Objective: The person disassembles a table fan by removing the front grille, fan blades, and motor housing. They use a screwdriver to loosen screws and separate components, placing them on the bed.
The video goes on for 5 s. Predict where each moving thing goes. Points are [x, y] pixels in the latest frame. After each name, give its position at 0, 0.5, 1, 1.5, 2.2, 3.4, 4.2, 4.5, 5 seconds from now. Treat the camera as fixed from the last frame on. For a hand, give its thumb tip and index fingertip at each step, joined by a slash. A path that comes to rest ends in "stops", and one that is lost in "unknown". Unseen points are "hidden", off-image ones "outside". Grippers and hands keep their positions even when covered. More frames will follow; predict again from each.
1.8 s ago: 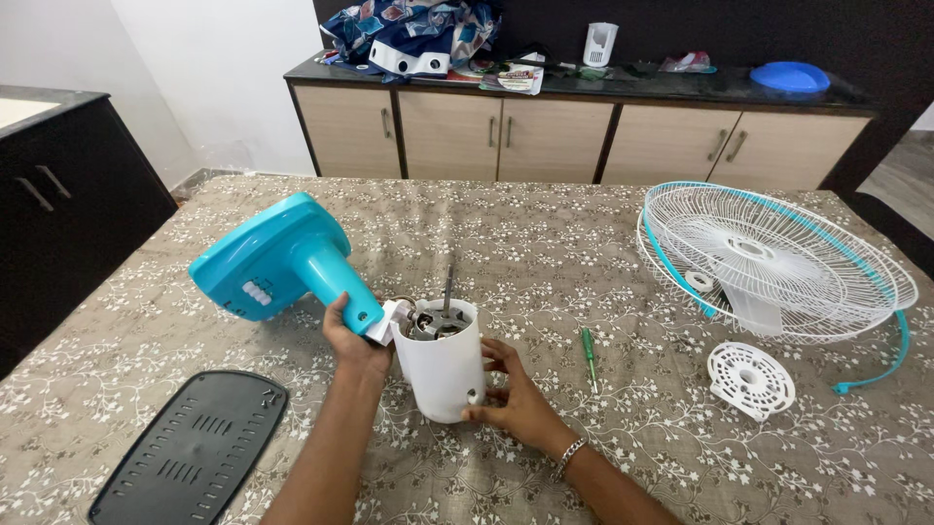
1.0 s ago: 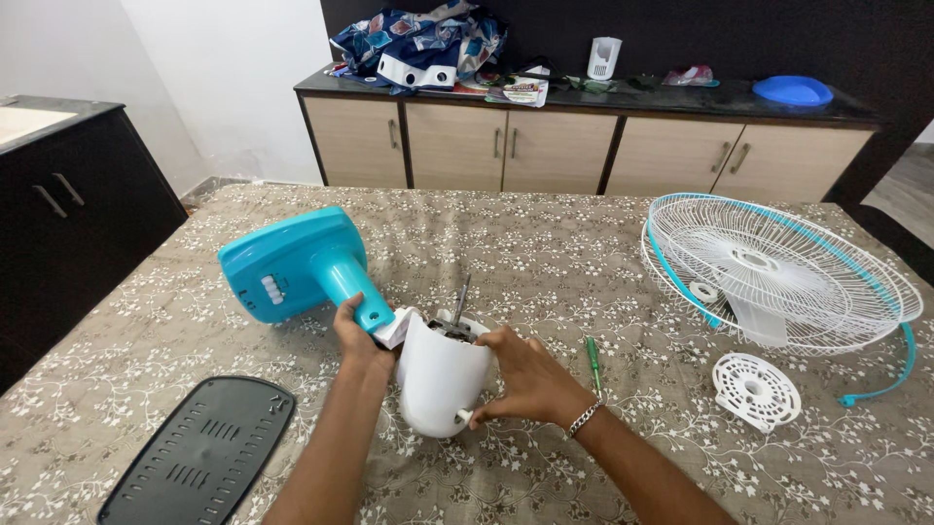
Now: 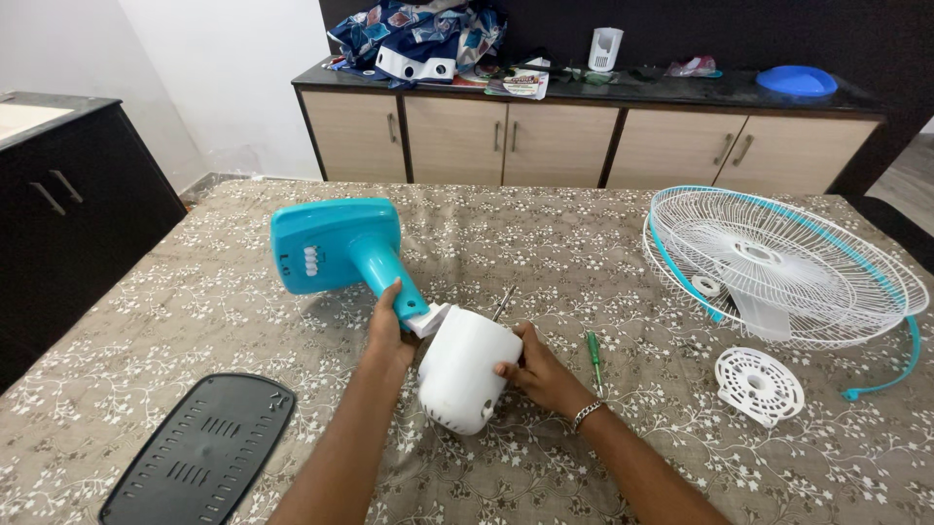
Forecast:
turquoise fan stand with motor: [368, 254] [371, 253] [376, 256] [375, 253] [382, 246] [386, 259] [387, 265] [385, 264] [334, 239]
white plastic motor housing: [467, 370] [468, 371] [476, 366] [473, 365] [462, 362] [477, 385] [480, 382] [481, 391] [495, 359]
left hand: [396, 281]/[408, 295] [415, 303]/[376, 303] [500, 425]/[455, 359] [489, 428]/[446, 358] [460, 417]/[421, 352] [484, 437]/[446, 378] [395, 303]/[385, 316] [403, 279]/[422, 295] [368, 258]/[393, 262]
right hand: [495, 366]/[506, 342] [499, 398]/[512, 353] [494, 420]/[505, 335] [486, 418]/[498, 339] [473, 403]/[503, 307] [505, 353]/[510, 359] [503, 311]/[508, 341] [500, 326]/[504, 351] [505, 342]/[553, 313]

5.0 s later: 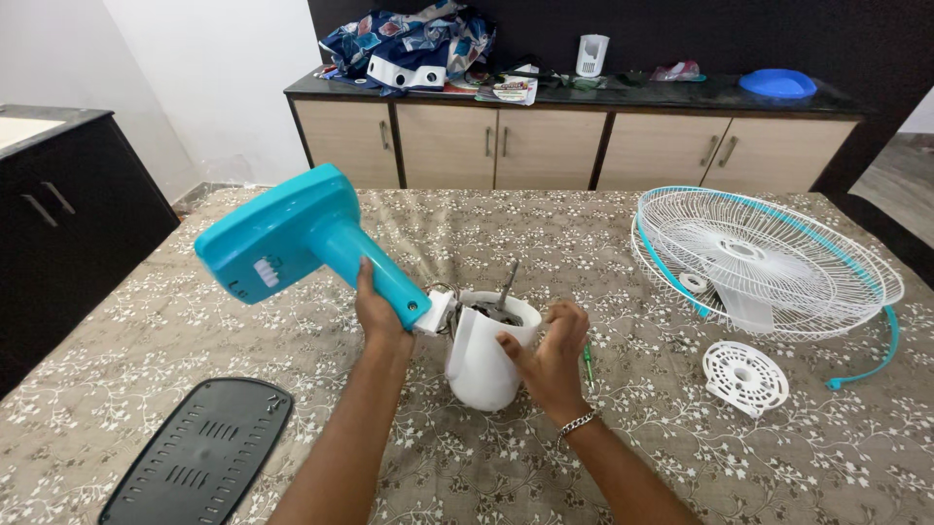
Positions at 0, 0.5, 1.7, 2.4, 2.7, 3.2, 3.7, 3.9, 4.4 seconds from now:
turquoise fan stand with motor: [328, 242] [309, 254] [338, 265] [334, 289] [335, 280] stops
white plastic motor housing: [489, 357] [488, 371] [594, 337] [565, 338] [535, 313] [483, 344] [509, 335] [523, 336] [553, 349]
left hand: [362, 260]/[387, 265] [340, 267]/[367, 265] [379, 272]/[392, 284] [381, 307]/[343, 313] [441, 340]/[410, 293] [476, 392]/[445, 316] [480, 379]/[458, 304] [491, 373]/[474, 310] [500, 347]/[498, 326]
right hand: [499, 340]/[545, 312] [490, 379]/[521, 310] [630, 356]/[603, 318] [594, 360]/[572, 322] [539, 350]/[554, 304] [498, 385]/[510, 299] [558, 330]/[556, 316] [573, 324]/[561, 329] [579, 413]/[612, 307]

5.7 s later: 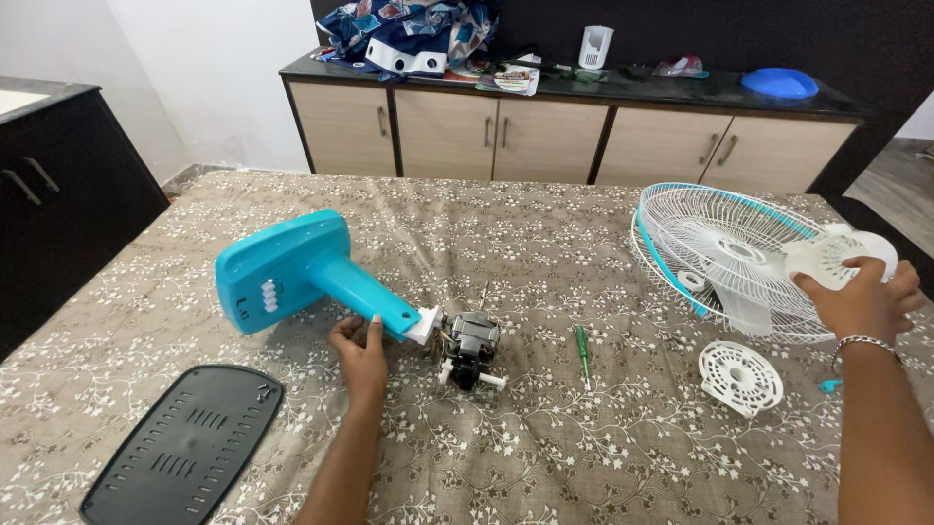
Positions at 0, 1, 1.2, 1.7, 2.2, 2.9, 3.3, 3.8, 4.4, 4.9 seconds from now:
turquoise fan stand with motor: [327, 271] [326, 275] [321, 276] [348, 242] [368, 230] [324, 277] [320, 274] [331, 271] [306, 307] [331, 272]
white plastic motor housing: [839, 260] [775, 226] stops
green screwdriver: [584, 350] [549, 331] [528, 336] [520, 354] [532, 347] [525, 366] [546, 342] [551, 354] [555, 362] [555, 362]
left hand: [376, 318]/[353, 317] [391, 303]/[400, 309] [383, 304]/[396, 309] [388, 292]/[410, 294] [408, 289]/[426, 286] [413, 294]/[412, 297] [401, 307]/[401, 301] [396, 303]/[410, 317] [404, 348]/[411, 389] [391, 315]/[385, 318]
right hand: [799, 281]/[856, 265] [547, 340]/[545, 344] [519, 338]/[508, 346] [488, 376]/[506, 356] [526, 346]/[497, 349] [531, 330]/[484, 379] [536, 341]/[536, 351] [546, 360]/[560, 339] [499, 399]/[504, 418] [495, 411]/[501, 419]

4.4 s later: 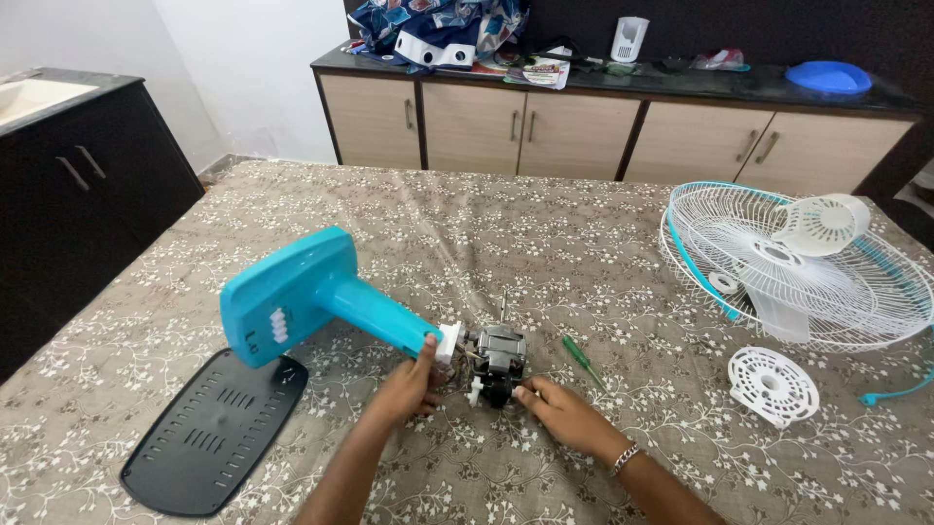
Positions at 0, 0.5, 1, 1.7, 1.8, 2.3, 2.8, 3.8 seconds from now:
turquoise fan stand with motor: [336, 293] [360, 259] [391, 248] stops
left hand: [429, 337]/[435, 378] [417, 304]/[411, 307] [423, 288]/[420, 283] [470, 375]/[473, 367] stops
right hand: [522, 392]/[526, 411] [518, 403]/[523, 412] [505, 401]/[516, 408] [507, 410]/[530, 402] stops

